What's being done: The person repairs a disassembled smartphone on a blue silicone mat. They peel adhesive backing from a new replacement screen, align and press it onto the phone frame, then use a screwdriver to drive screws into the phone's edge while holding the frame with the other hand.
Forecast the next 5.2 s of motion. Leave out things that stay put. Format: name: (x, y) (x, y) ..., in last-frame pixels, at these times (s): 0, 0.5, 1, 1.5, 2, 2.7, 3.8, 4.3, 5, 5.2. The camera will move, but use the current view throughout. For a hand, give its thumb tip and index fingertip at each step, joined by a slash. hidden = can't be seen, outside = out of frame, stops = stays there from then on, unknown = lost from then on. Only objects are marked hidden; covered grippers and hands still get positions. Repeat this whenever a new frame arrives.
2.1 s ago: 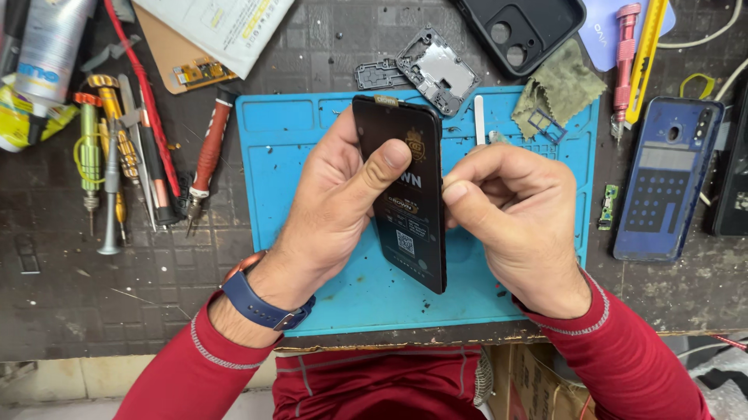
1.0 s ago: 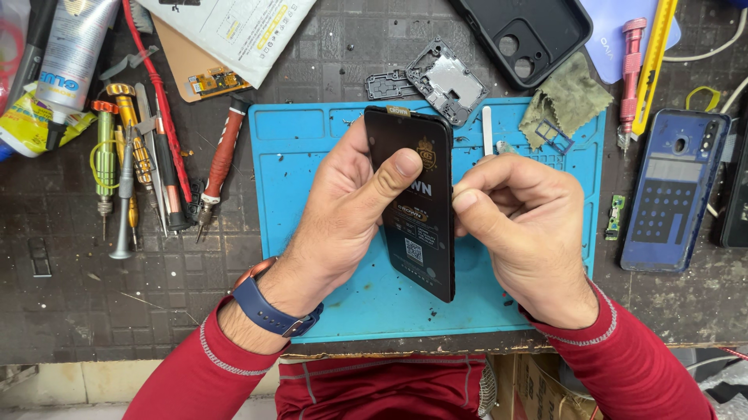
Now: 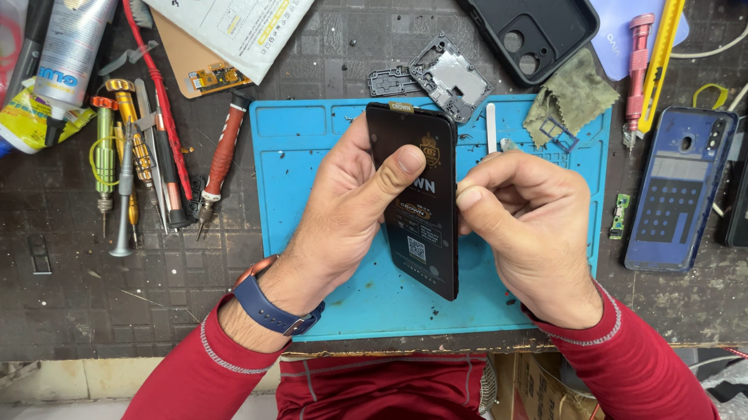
black smartphone with open back: (416, 201) (416, 201) (410, 186) (415, 173) (414, 171) (412, 173) (396, 165) (246, 141) (303, 107) (303, 104)
white and orange toothbrush: hidden hidden hidden hidden hidden hidden (542, 214) (542, 214) (512, 180) (519, 190)
metal tweezers: (492, 133) (492, 133) (492, 133) (492, 133) (492, 133) (492, 133) (492, 133) (492, 133) (489, 167) (500, 172)
left hand: (410, 152)/(424, 131) (410, 154)/(424, 133) (407, 143)/(413, 120) (395, 139)/(414, 117) (392, 138)/(413, 119) (384, 138)/(408, 122) (438, 241)/(375, 89) (204, 120)/(278, 23) (276, 102)/(301, 66) (271, 103)/(297, 62)
right hand: (464, 192)/(469, 192) (465, 193)/(468, 193) (454, 197)/(457, 171) (449, 186)/(452, 154) (444, 183)/(449, 159) (440, 186)/(448, 163) (436, 218)/(453, 228) (484, 202)/(532, 170) (508, 199)/(534, 180) (524, 201)/(555, 186)

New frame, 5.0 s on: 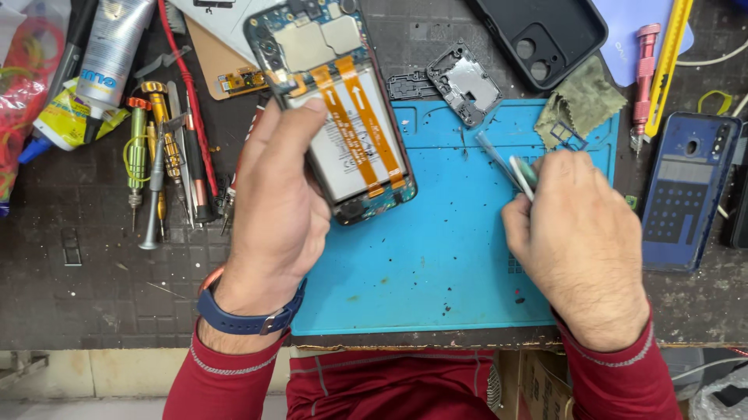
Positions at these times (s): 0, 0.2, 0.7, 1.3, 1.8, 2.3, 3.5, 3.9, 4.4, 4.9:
black smartphone with open back: (332, 107) (333, 105) (229, 102) (241, 103) (242, 105) (236, 103) (292, 118) (293, 114) (278, 114) (343, 132)
white and orange toothbrush: (526, 178) (533, 188) (635, 141) (573, 151) stops
metal tweezers: (505, 166) (515, 170) (623, 111) (550, 90) stops
black and silver motherboard cover: (464, 84) (464, 84) (464, 84) (422, 74) (391, 47) (352, 34) stops
narrow black speaker cover: (410, 85) (410, 85) (410, 85) (398, 88) hidden hidden (357, 224) (354, 219) (349, 218) (441, 178)
left hand: (309, 103)/(332, 70) (305, 104)/(328, 66) (194, 92)/(246, 42) (211, 100)/(269, 33) (214, 101)/(270, 35) (207, 101)/(265, 33) (286, 123)/(328, 55) (291, 130)/(329, 57) (278, 139)/(311, 58) (276, 184)/(340, 87)
right hand: (520, 198)/(546, 180) (537, 200)/(567, 185) (609, 148)/(680, 94) (409, 93)/(414, 72) (404, 53)/(414, 38) unknown

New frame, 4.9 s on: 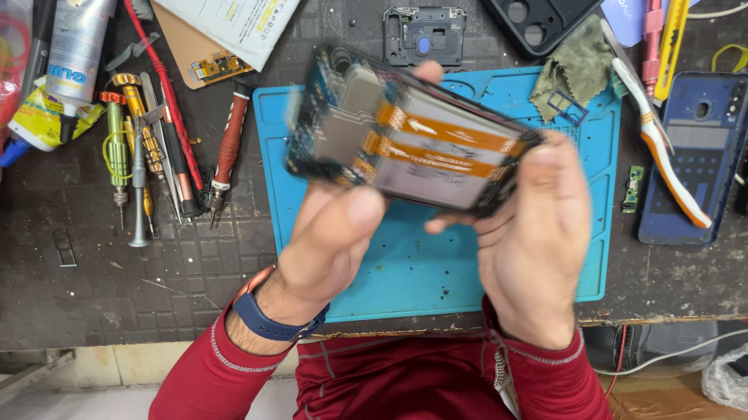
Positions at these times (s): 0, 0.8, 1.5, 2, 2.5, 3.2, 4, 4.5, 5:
black smartphone with open back: (411, 134) (476, 208) (474, 204) (473, 244) (462, 265) (453, 259) (479, 177) (436, 207) (426, 217)
narrow black speaker cover: (510, 175) (518, 162) (507, 164) (479, 246) (462, 272) (456, 265) (522, 127) (517, 185) (501, 207)
left hand: (370, 196)/(407, 88) (452, 190)/(464, 154) (453, 199)/(454, 165) (431, 243)/(429, 212) (446, 284)/(441, 239) (440, 283)/(444, 236) (479, 240)/(437, 117) (429, 248)/(459, 149) (415, 263)/(455, 166)
right hand: (546, 153)/(505, 144) (488, 160)/(509, 132) (485, 167)/(501, 142) (513, 281)/(502, 210) (501, 283)/(492, 228) (504, 251)/(487, 219) (565, 158)/(548, 129) (515, 214)/(530, 179) (499, 231)/(516, 198)

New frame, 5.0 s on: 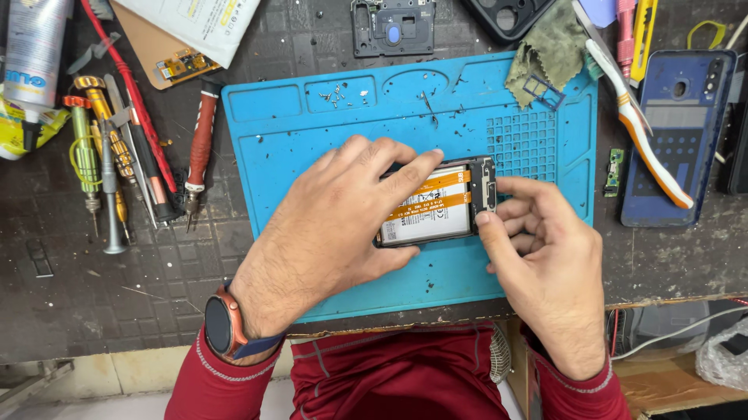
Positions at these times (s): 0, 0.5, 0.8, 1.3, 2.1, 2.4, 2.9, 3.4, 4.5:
black smartphone with open back: (409, 207) (402, 204) (400, 200) (396, 195) (396, 191) stops
pink precision screwdriver: (625, 35) (625, 35) (625, 35) outside (566, 163) (564, 154) (544, 171) (521, 194) (515, 183)
left hand: (400, 253)/(433, 154) (398, 248)/(428, 158) (399, 243)/(424, 154) (402, 234)/(420, 149) (411, 240)/(430, 148) (411, 242)/(430, 148) (412, 240)/(434, 146) (429, 237)/(458, 163) (421, 231)/(455, 161)
right hand: (483, 217)/(499, 184) (554, 172)/(585, 140) (652, 47)/(660, 30) (658, 35)/(661, 26) (530, 159)/(647, 123) (529, 151)/(627, 125) (505, 161)/(597, 158) (491, 179)/(570, 172) (488, 183)/(549, 162)

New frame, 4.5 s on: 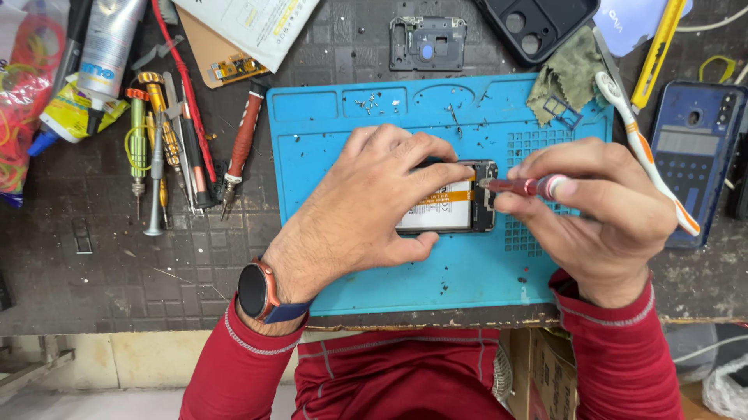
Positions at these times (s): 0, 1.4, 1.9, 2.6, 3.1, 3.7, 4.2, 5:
pink precision screwdriver: (524, 186) (527, 186) (522, 192) (528, 184) (524, 191) (582, 123) (406, 61) (595, 144)
left hand: (430, 237)/(467, 172) (429, 242)/(467, 172) (429, 241)/(467, 172) (429, 241)/(468, 169) (428, 240)/(466, 170) (428, 244)/(466, 172) (434, 241)/(456, 184) (433, 244)/(464, 173)
right hand: (498, 194)/(557, 176) (502, 198)/(556, 182) (486, 198)/(549, 186) (497, 198)/(565, 177) (501, 197)/(554, 177) (524, 134)/(570, 114) (397, 81)/(444, 31) (560, 162)/(707, 92)

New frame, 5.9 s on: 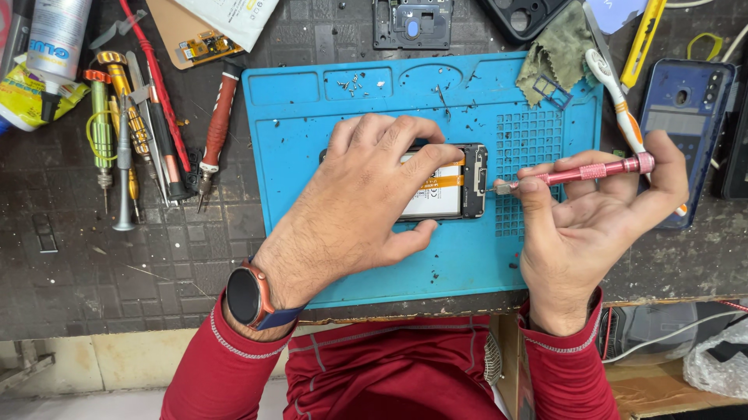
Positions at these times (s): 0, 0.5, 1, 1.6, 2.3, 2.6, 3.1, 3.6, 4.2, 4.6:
pink precision screwdriver: (577, 174) (560, 199) (537, 198) (531, 189) (535, 187) (533, 191) (525, 193) (533, 201) (530, 200) (533, 195)
right hand: (530, 178)/(647, 147) (508, 184)/(596, 196) (516, 199)/(593, 190) (513, 192)/(587, 178) (519, 192)/(596, 182) (509, 194)/(596, 186) (507, 201)/(576, 187) (503, 196)/(594, 194) (500, 203)/(584, 197) (496, 197)/(585, 189)

